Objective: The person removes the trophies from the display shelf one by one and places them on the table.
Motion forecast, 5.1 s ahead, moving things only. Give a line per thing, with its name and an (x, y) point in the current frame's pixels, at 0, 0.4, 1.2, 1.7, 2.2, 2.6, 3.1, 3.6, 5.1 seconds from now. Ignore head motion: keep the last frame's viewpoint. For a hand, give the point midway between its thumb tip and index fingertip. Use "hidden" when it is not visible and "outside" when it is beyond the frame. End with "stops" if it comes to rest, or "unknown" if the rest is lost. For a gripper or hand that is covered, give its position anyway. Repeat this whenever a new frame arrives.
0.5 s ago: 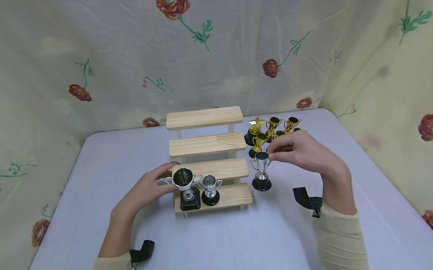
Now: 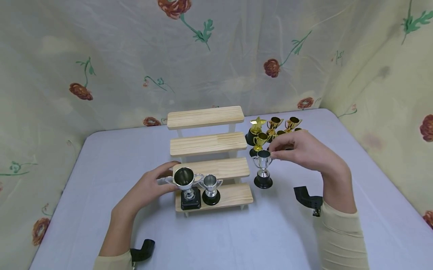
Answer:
small silver trophy cup: (263, 170) (262, 166) (265, 161) stops
right hand: (274, 154) (275, 153) (278, 149) (277, 148) (277, 149) (278, 148) (278, 148) (279, 149) (278, 144)

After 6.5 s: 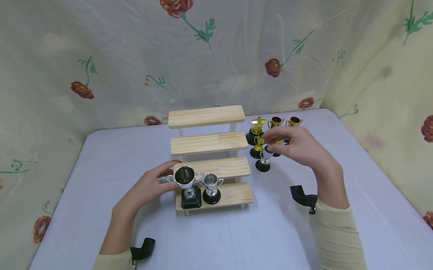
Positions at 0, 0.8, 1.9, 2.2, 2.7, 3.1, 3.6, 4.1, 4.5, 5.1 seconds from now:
right hand: (269, 143) (262, 148) (248, 156) (245, 159) (241, 162) (237, 165) (235, 169) (231, 171) (228, 174) (227, 178)

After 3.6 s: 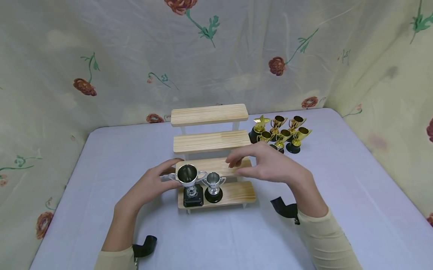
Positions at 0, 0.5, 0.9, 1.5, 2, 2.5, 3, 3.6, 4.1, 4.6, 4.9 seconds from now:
small silver trophy cup: (213, 187) (213, 187) (213, 187) (213, 187) (213, 187) (215, 189) (217, 188) (222, 187) (227, 183) (234, 178) (236, 177)
right hand: (238, 168) (234, 170) (231, 173) (229, 177) (229, 178) (230, 176) (231, 174) (235, 172) (241, 169) (246, 164) (249, 163)

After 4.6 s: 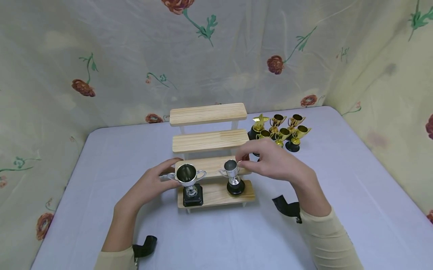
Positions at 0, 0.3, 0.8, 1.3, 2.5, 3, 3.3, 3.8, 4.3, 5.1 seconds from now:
small silver trophy cup: (233, 178) (236, 176) (240, 176) (244, 174) (253, 171) (259, 169) (262, 167) (266, 165) (268, 161) (278, 160)
right hand: (245, 163) (248, 162) (252, 162) (255, 159) (265, 156) (270, 154) (272, 153) (277, 151) (281, 149) (289, 145)

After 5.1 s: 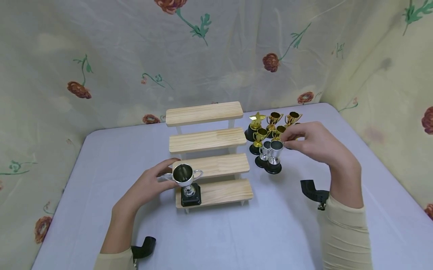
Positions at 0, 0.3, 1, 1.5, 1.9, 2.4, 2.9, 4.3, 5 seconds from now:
small silver trophy cup: (275, 157) (277, 156) (284, 153) (285, 150) (286, 149) (286, 148) (284, 149) stops
right hand: (286, 143) (289, 143) (296, 140) (298, 139) (299, 137) (298, 137) (296, 138) stops

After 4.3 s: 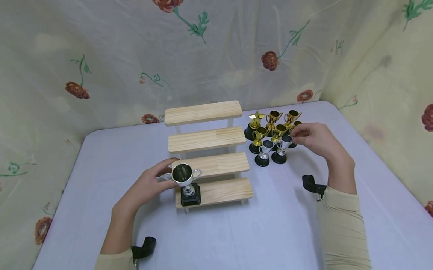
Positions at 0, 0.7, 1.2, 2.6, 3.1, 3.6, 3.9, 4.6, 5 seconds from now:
small silver trophy cup: (282, 149) (282, 149) (282, 149) (278, 157) stops
right hand: (294, 139) (294, 139) (294, 139) (274, 137) (265, 140) (260, 140) (254, 144) (244, 150) (238, 155)

